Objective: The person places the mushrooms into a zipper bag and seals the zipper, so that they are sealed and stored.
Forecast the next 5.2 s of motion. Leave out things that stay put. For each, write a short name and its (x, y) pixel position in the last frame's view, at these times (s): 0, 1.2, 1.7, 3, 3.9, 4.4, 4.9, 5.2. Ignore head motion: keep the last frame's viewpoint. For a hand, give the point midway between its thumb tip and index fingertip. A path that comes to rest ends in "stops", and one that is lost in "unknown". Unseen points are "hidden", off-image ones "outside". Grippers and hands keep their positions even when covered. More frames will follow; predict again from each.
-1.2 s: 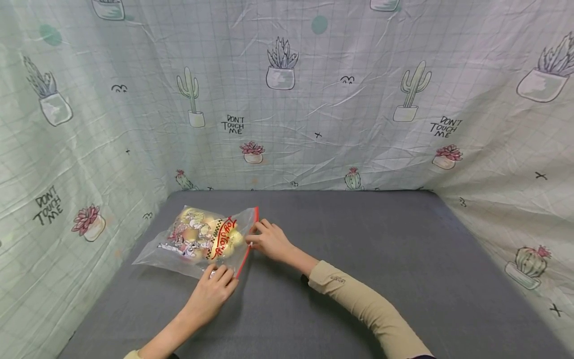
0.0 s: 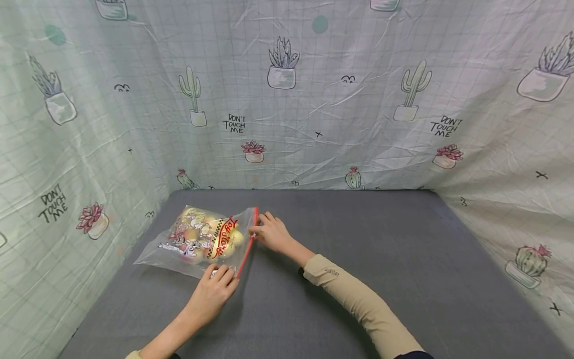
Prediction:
left hand: (232, 283) (230, 283) (229, 285) (224, 288) (221, 290) (220, 292) (223, 293) (226, 292)
right hand: (249, 238) (250, 232) (251, 231) (253, 229) (257, 226) stops

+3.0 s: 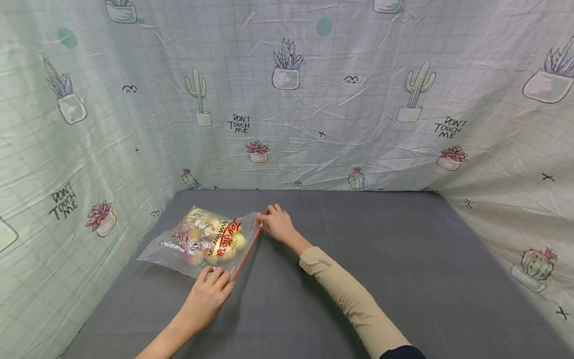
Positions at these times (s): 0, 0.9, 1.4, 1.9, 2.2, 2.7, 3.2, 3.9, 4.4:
left hand: (228, 286) (225, 288) (224, 289) (227, 291) (230, 289) (241, 290) (245, 295) (262, 273) (272, 233)
right hand: (257, 228) (261, 226) (262, 223) (262, 222) (261, 224) (262, 229) (267, 238) (287, 239) (299, 231)

